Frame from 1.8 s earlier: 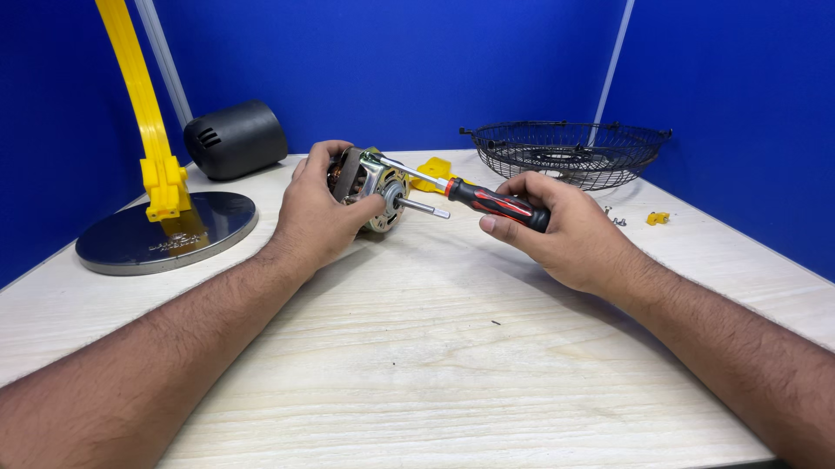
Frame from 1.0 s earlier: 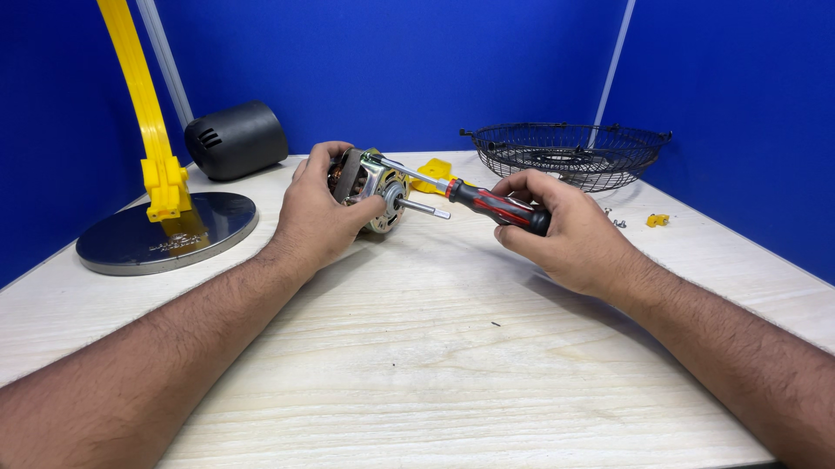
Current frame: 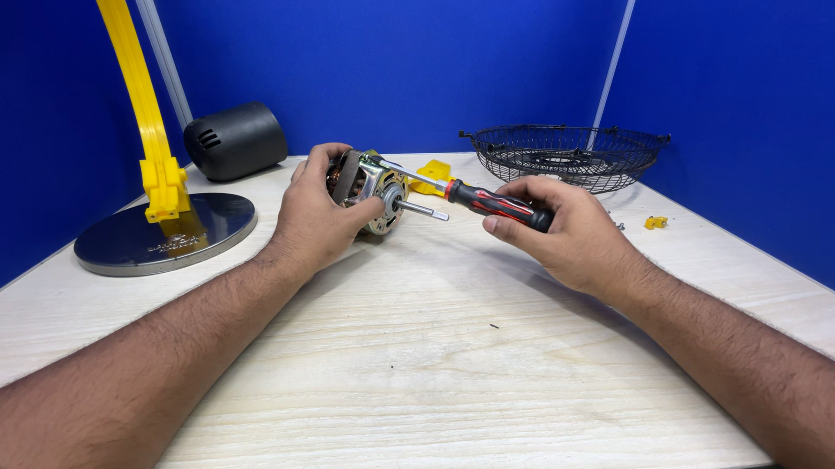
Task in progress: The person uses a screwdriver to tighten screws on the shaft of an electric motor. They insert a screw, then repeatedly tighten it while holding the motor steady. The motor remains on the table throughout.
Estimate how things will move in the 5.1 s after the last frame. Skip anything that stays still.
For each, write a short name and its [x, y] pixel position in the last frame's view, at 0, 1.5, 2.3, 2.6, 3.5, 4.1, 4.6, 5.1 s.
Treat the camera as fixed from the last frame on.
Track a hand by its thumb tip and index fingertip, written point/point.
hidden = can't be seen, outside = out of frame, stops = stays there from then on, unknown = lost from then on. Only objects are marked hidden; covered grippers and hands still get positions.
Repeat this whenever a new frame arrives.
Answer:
right hand: [484, 225]/[494, 205] [495, 219]/[506, 205] [483, 225]/[494, 214] [494, 211]/[499, 206] [492, 218]/[505, 208] [486, 225]/[503, 202] [487, 224]/[498, 202] [499, 206]/[497, 206]

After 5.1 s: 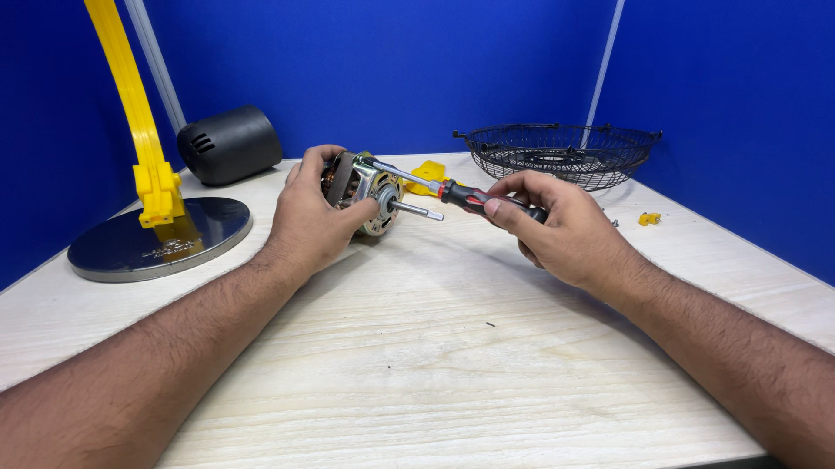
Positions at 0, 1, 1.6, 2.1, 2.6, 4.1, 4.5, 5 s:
red and black screwdriver: [455, 193] [459, 189] [464, 190] [465, 191] [470, 192] stops
left hand: [373, 209]/[338, 154] [373, 212]/[338, 157] [378, 214]/[346, 156] [381, 217]/[345, 162] [382, 218]/[347, 161] stops
right hand: [491, 204]/[490, 204] [496, 206]/[498, 201] [492, 204]/[502, 200] [492, 216]/[499, 201] [503, 212]/[510, 204] [498, 197]/[510, 207] [506, 192]/[507, 191] [504, 215]/[505, 196]

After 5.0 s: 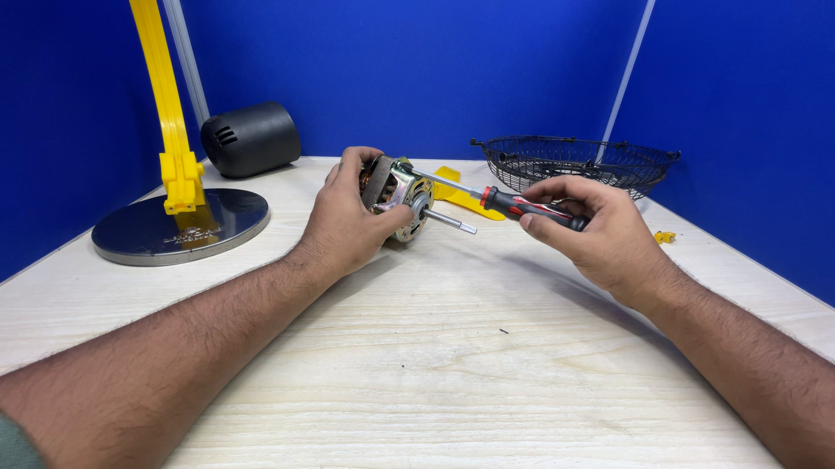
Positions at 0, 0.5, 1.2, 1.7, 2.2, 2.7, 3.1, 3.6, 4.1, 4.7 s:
right hand: [527, 223]/[527, 204] [518, 217]/[525, 236] [521, 217]/[526, 228] [527, 220]/[528, 221] [515, 221]/[526, 213] stops

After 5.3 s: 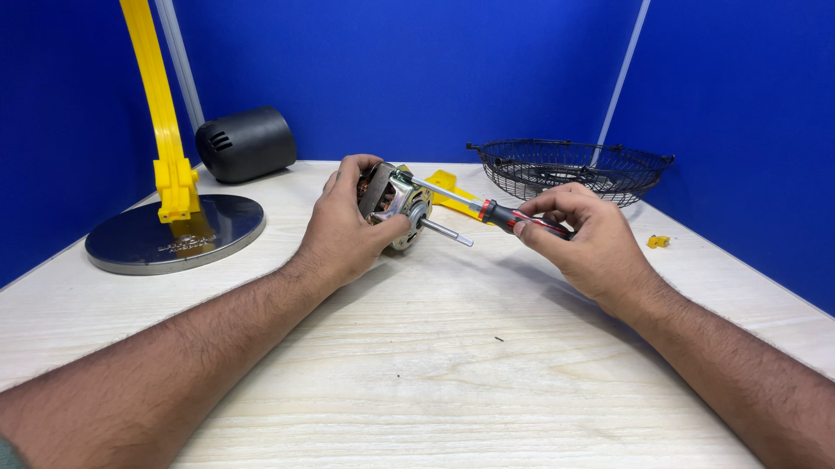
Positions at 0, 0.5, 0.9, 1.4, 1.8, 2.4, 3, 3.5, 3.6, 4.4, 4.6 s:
right hand: [518, 228]/[520, 220] [508, 229]/[524, 234] [515, 232]/[519, 233] [515, 233]/[514, 237] [516, 230]/[509, 237] [513, 230]/[508, 238] [499, 235]/[505, 249] [503, 235]/[505, 231] [500, 234]/[509, 233] [519, 228]/[507, 227] [513, 232]/[511, 219]

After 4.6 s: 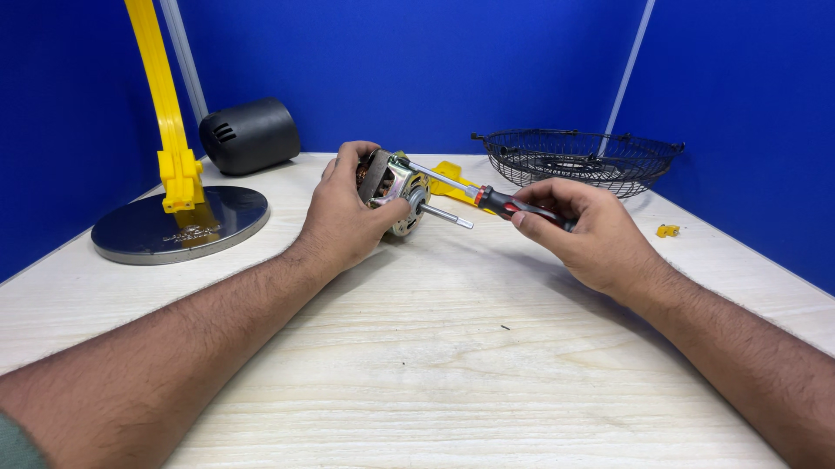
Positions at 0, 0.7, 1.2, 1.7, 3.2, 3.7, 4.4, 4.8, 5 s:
right hand: [517, 220]/[515, 207] [512, 217]/[512, 230] [518, 216]/[523, 208] [521, 217]/[532, 176] [513, 218]/[525, 192] [517, 211]/[513, 215] stops

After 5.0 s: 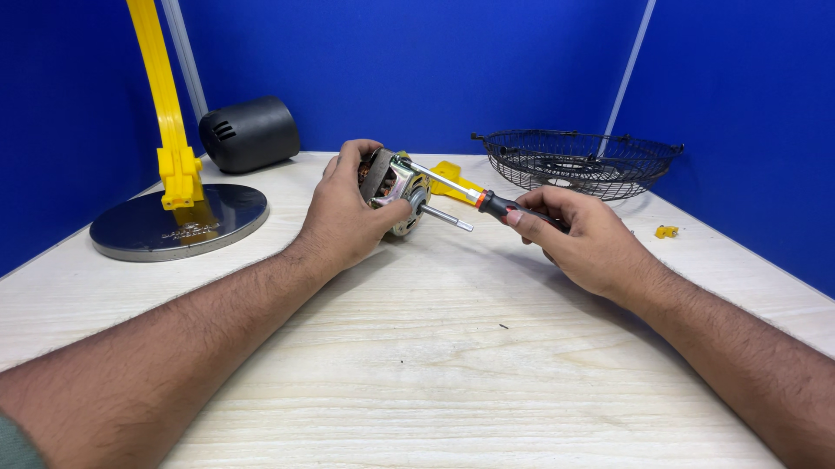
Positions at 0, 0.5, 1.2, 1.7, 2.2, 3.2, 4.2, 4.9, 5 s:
red and black screwdriver: [489, 202] [489, 202] [493, 206] [494, 204] [500, 201] [500, 239] hidden [509, 240] [509, 240]
left hand: [403, 211]/[376, 152] [404, 210]/[377, 153] [407, 213]/[382, 153] [409, 214]/[379, 151] [406, 213]/[382, 153] [405, 211]/[373, 155] [416, 218]/[385, 158] [366, 154]/[378, 164] [367, 155]/[378, 162]
right hand: [512, 218]/[516, 221] [514, 218]/[518, 216] [513, 225]/[512, 221] [508, 228]/[516, 213] [514, 224]/[523, 210] [507, 220]/[522, 218] [419, 164]/[424, 172] [439, 168]/[437, 177] [438, 172]/[438, 179]

